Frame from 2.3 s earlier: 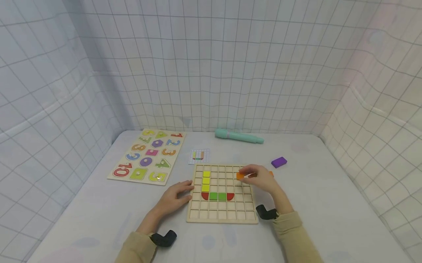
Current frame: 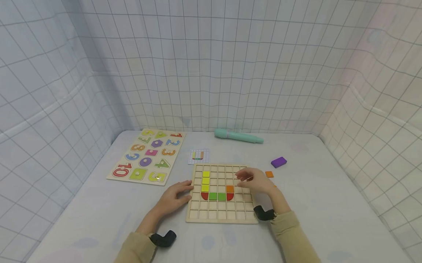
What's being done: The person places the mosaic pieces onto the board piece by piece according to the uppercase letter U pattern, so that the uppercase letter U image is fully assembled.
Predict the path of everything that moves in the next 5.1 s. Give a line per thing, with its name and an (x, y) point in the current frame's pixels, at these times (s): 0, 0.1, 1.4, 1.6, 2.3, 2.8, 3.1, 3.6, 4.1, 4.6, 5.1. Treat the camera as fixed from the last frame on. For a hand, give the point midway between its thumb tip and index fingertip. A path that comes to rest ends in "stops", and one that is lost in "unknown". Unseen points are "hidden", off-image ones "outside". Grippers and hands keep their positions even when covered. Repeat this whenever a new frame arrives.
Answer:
orange square mosaic tile: (272, 188) (272, 188) (272, 188) (272, 188) (272, 188) (272, 188) (272, 188) (271, 187) (271, 187) (270, 185) (261, 179)
right hand: (230, 180) (235, 177) (256, 176) (257, 177) (259, 179) (260, 180) (262, 181) (262, 183) (263, 185) (262, 184) (252, 178)

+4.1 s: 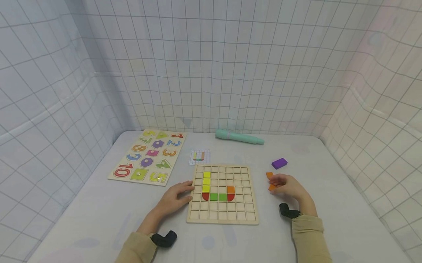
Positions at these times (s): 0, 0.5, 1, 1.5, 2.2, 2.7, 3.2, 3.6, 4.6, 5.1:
orange square mosaic tile: (272, 188) (271, 186) (261, 180) (242, 178) (231, 182) stops
right hand: (263, 186) (262, 185) (253, 178) (234, 176) (222, 179) (221, 180) (225, 176) (239, 169) (253, 169) (256, 169)

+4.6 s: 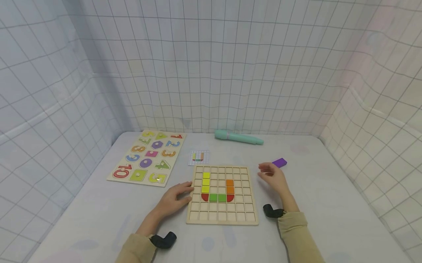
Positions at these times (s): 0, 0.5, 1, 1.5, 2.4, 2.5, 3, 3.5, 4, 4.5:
orange square mosaic tile: (269, 175) (269, 175) (269, 175) (270, 175) (271, 175) (271, 175) (266, 173) (251, 165) (234, 164) (230, 168)
right hand: (252, 169) (255, 169) (258, 171) (260, 172) (261, 175) (261, 175) (257, 175) (243, 166) (226, 165) (222, 168)

